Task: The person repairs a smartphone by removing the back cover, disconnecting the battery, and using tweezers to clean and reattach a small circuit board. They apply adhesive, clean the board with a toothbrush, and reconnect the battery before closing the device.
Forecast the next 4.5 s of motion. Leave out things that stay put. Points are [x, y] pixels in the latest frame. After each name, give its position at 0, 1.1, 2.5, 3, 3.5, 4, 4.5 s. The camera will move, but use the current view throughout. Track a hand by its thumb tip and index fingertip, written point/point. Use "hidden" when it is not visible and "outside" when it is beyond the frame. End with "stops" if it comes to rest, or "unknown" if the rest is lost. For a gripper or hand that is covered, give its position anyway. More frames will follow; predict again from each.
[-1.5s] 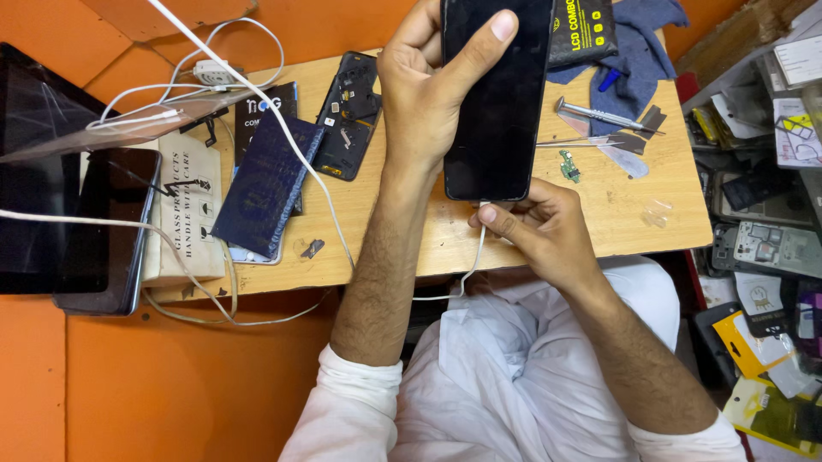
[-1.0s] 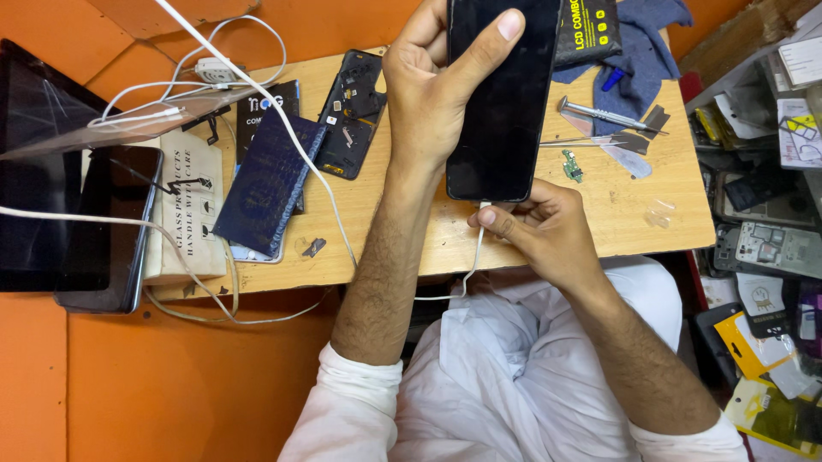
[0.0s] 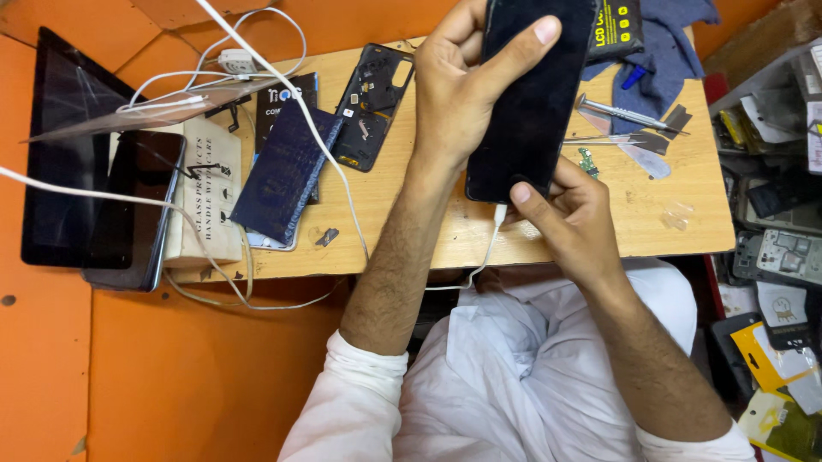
black smartphone: [528, 92] [552, 123] [548, 131] [552, 133] stops
left hand: [543, 31]/[533, 31] [579, 62]/[556, 63] [579, 65]/[562, 55] [584, 68]/[562, 62] [586, 68]/[567, 61] [589, 70]/[572, 63] [589, 69]/[576, 57]
right hand: [518, 188]/[510, 166] [534, 179]/[530, 152] [531, 185]/[528, 154] [522, 200]/[530, 155] stops

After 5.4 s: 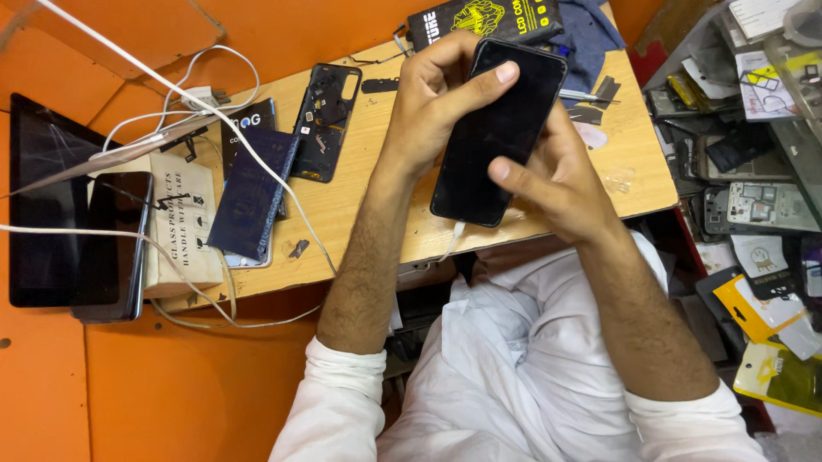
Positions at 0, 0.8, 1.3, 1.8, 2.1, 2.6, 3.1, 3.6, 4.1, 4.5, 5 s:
black smartphone: [498, 132] [534, 108] [524, 104] [516, 114] [506, 119] [529, 106] [419, 203] [416, 211] [415, 212] [421, 225] [421, 234]
white charging cable: [303, 216] [303, 216] [316, 254] [303, 260] [301, 263] [277, 269] [285, 262] [271, 232] stops
small green circuit board: hidden hidden hidden hidden hidden hidden hidden hidden [469, 189] [469, 189] [478, 208]
left hand: [510, 72]/[501, 75] [464, 178]/[462, 160] [482, 202]/[463, 195] [473, 206]/[458, 196] [469, 208]/[454, 199] [433, 248]/[424, 233] [411, 293]/[398, 284] [414, 254]/[390, 215] [401, 247]/[385, 222] [456, 202]/[456, 190] [461, 208]/[465, 197]
right hand: [499, 167]/[512, 78] [530, 128]/[573, 45] [513, 147]/[582, 47] [505, 152]/[565, 55] [495, 155]/[547, 59] [490, 151]/[584, 71] [435, 221]/[397, 198] [453, 223]/[440, 194] [484, 182]/[477, 178] [485, 183]/[484, 186] [492, 199]/[490, 195]

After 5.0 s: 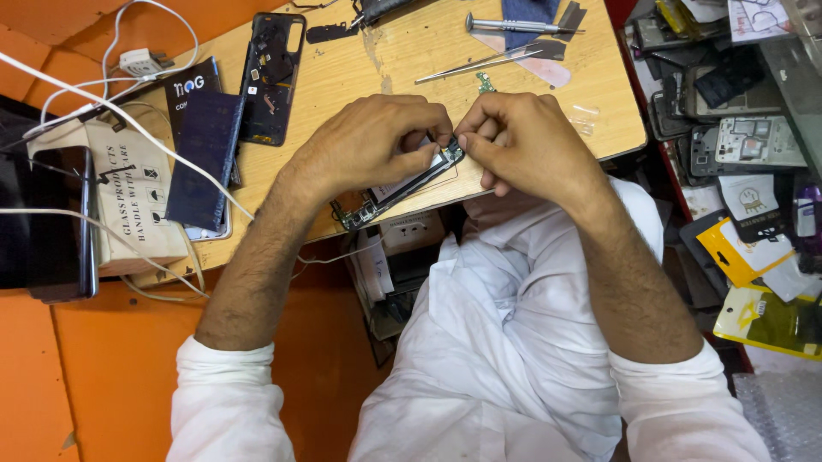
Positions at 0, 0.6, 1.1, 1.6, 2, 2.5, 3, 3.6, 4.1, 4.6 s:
black smartphone: [398, 184] [392, 185] [389, 186] [382, 167] [371, 156] [317, 128] stops
small green circuit board: [452, 151] [448, 156] [447, 153] [436, 137] [431, 113] [445, 93] [437, 107] [429, 122] stops
left hand: [431, 153]/[436, 140] [430, 164]/[431, 145] [429, 160]/[427, 146] [427, 197]/[401, 120] [410, 189]/[379, 117] [430, 99]/[425, 80] [398, 107]/[396, 101] [409, 132]/[400, 116] stops
right hand: [465, 141]/[464, 136] [463, 142]/[464, 142] [459, 146]/[464, 145] [444, 155]/[450, 140] [436, 119]/[443, 98] [453, 96]/[455, 71] [455, 104]/[455, 85] [450, 125]/[456, 104] [444, 124]/[460, 108] [447, 131]/[465, 112]

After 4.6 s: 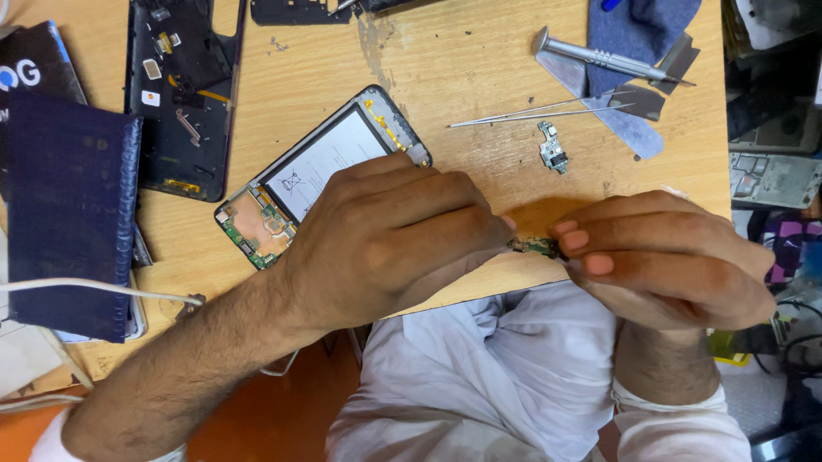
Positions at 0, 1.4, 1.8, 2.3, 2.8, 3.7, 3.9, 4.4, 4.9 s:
small green circuit board: [534, 245] [549, 275] [538, 268] [580, 270] [557, 254] [518, 244] [521, 242] [518, 241] [508, 255]
metal tweezers: [537, 114] [537, 114] [537, 114] [695, 7] [781, 194] [667, 374] [658, 375] [658, 388] [624, 393]
left hand: [500, 258]/[495, 228] [515, 290]/[502, 272] [520, 283]/[509, 260] [534, 283]/[534, 267] [523, 265]/[514, 240] [485, 233]/[494, 209] [484, 234]/[494, 202] [482, 236]/[491, 206] [481, 244]/[482, 218]
right hand: [561, 257]/[607, 248] [570, 288]/[626, 248] [686, 97]/[698, 87] [705, 62]/[714, 42] [777, 257]/outside [607, 319]/[620, 298] [584, 301]/[625, 289] [559, 285]/[715, 359] [520, 336]/[675, 406]

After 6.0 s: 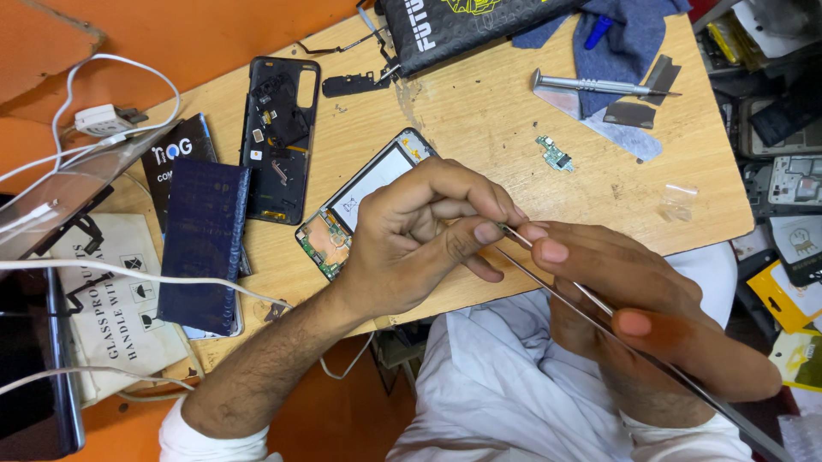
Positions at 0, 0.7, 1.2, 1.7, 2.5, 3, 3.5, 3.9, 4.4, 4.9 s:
small green circuit board: [509, 230] [508, 241] [491, 245] [474, 259] [459, 275] [460, 277] [481, 264] [485, 263] [486, 255] [481, 248]
metal tweezers: [632, 341] [647, 320] [656, 276] [628, 304] [609, 311] [608, 289] [641, 355] [631, 361] [603, 356] [610, 348]
left hand: [487, 225]/[492, 206] [488, 231]/[500, 212] [483, 231]/[506, 219] [481, 232]/[508, 234] [473, 246]/[498, 256] [475, 248]/[500, 257] [473, 243]/[495, 241] [475, 244]/[488, 244] [478, 239]/[487, 235] [471, 229]/[480, 225]
right hand: [548, 290]/[589, 268] [556, 261]/[552, 238] [590, 248]/[675, 211] [543, 266]/[545, 246] [547, 282]/[532, 270] [552, 286]/[565, 266] [586, 338]/[567, 279] [552, 324]/[536, 274] [535, 304]/[556, 289] [537, 305]/[533, 251]

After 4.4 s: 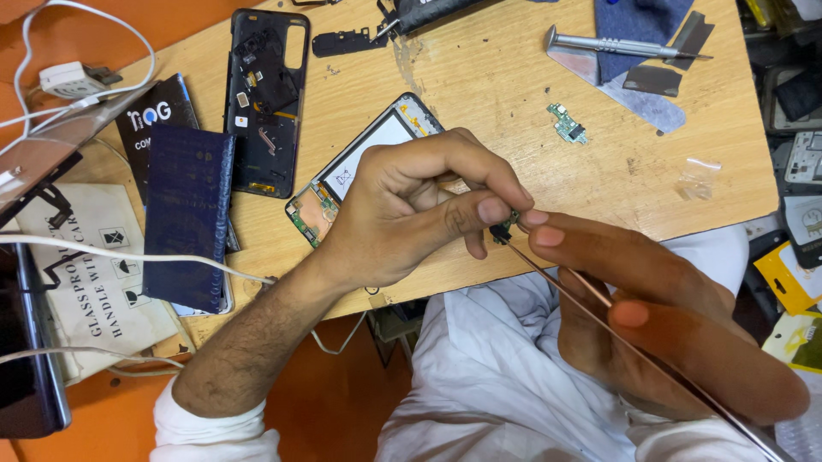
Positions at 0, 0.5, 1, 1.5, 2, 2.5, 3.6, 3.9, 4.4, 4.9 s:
metal tweezers: [637, 344] [635, 330] [618, 334] [653, 280] [643, 326] [653, 218] [647, 217] [646, 229] [644, 211] [664, 217]
left hand: [495, 209]/[505, 204] [488, 197]/[499, 193] [489, 198]/[499, 194] [485, 189]/[499, 188] [485, 194]/[495, 190] [487, 194]/[503, 179] [487, 191]/[504, 182] [491, 193]/[507, 187] [487, 190]/[507, 184] [491, 196]/[507, 187]
right hand: [557, 283]/[588, 269] [554, 281]/[554, 223] [554, 291]/[560, 236] [578, 230]/[588, 209] [552, 269]/[554, 203] [608, 208]/[659, 212] [605, 201]/[654, 196] [610, 204]/[659, 196] [614, 196]/[657, 195] [655, 202]/[711, 177]

